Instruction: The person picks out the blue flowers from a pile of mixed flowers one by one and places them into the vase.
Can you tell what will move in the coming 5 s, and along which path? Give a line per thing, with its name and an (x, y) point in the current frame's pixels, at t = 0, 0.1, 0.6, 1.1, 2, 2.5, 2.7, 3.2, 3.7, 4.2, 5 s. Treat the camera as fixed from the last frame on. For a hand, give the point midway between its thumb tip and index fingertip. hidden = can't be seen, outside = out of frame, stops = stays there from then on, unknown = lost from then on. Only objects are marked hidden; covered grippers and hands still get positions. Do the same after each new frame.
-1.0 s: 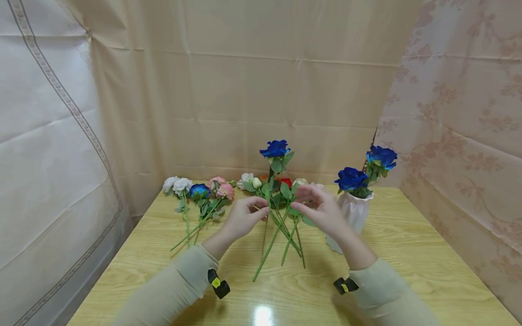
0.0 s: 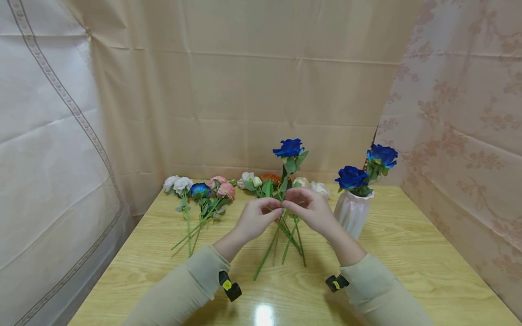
blue rose: (288, 167) (289, 167) (292, 167) (293, 168) (297, 164) (305, 158) (311, 156) (333, 148) (358, 138) (384, 130) (425, 111)
left hand: (285, 209) (286, 209) (288, 210) (289, 212) (283, 207) (279, 203) (280, 203) (287, 202) (293, 201) (300, 199) (307, 189)
right hand: (285, 199) (285, 199) (286, 199) (287, 200) (292, 197) (300, 192) (305, 190) (323, 182) (343, 171) (364, 163) (394, 148)

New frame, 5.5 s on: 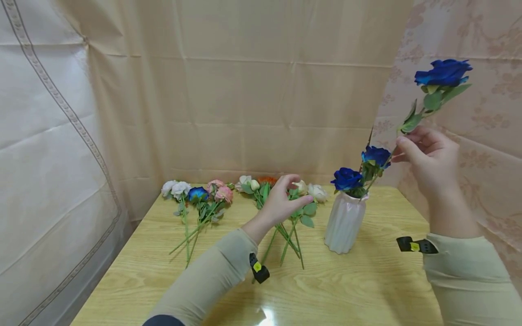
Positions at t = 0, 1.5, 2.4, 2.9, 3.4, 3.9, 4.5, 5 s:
blue rose: (431, 102) (423, 124) (408, 152) (396, 165) (392, 175) (391, 175) (392, 176) (384, 178)
left hand: (308, 187) (313, 190) (310, 199) (307, 204) (305, 211) stops
right hand: (400, 139) (393, 154) (383, 177) (374, 188) (370, 196) (373, 194) (379, 191) (374, 191)

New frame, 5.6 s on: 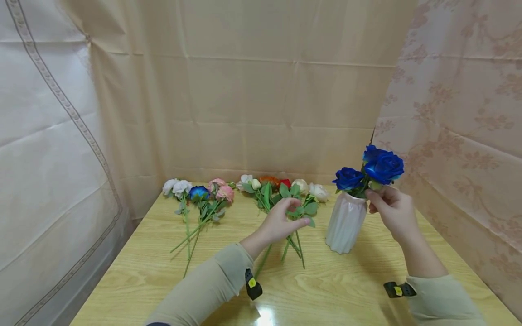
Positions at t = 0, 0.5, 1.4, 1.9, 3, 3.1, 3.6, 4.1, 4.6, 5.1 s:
left hand: (307, 211) (309, 210) (299, 216) (288, 215) (271, 207) (269, 206) (259, 199) (241, 190) (225, 187) (210, 192)
right hand: (370, 196) (370, 199) (361, 204) (356, 206) (353, 207) stops

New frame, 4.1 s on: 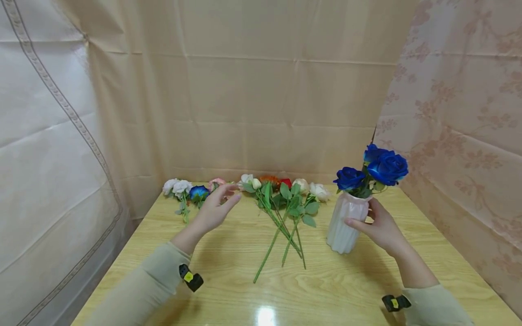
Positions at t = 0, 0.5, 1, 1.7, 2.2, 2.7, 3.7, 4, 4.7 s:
blue rose with light blue base: (200, 200) (200, 200) (200, 200) (200, 200) (204, 203) (206, 204) (204, 204) (206, 206) (211, 213)
pink flower sprig: (217, 186) (217, 186) (217, 186) (219, 200) (223, 200) (226, 200) (226, 200) (227, 200) (235, 202)
left hand: (241, 191) (225, 187) (210, 192) (214, 209) (223, 212) (225, 207) (226, 208) (233, 216) (253, 217)

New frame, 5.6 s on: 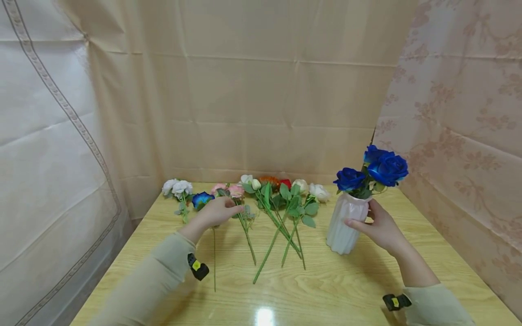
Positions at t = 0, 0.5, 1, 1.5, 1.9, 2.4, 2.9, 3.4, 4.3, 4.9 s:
blue rose with light blue base: (203, 204) (203, 204) (203, 204) (203, 204) (203, 204) (203, 204) (203, 204) (203, 204) (212, 211) (215, 208)
left hand: (241, 206) (235, 196) (227, 198) (219, 203) (216, 217) (210, 231) (209, 238) (211, 242) (214, 244) (216, 239)

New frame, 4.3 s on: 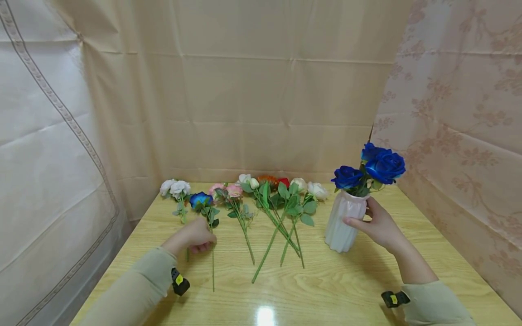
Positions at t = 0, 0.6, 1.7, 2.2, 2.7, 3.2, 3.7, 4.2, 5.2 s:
blue rose with light blue base: (206, 211) (209, 207) (221, 182) (226, 166) (236, 155) (234, 156) (236, 158) stops
left hand: (213, 244) (214, 239) (223, 216) (234, 204) (244, 200) (244, 201) (246, 202) stops
right hand: (351, 205) (351, 206) (351, 207) (351, 207) (351, 208) (351, 207) (350, 207) (362, 200) (350, 209)

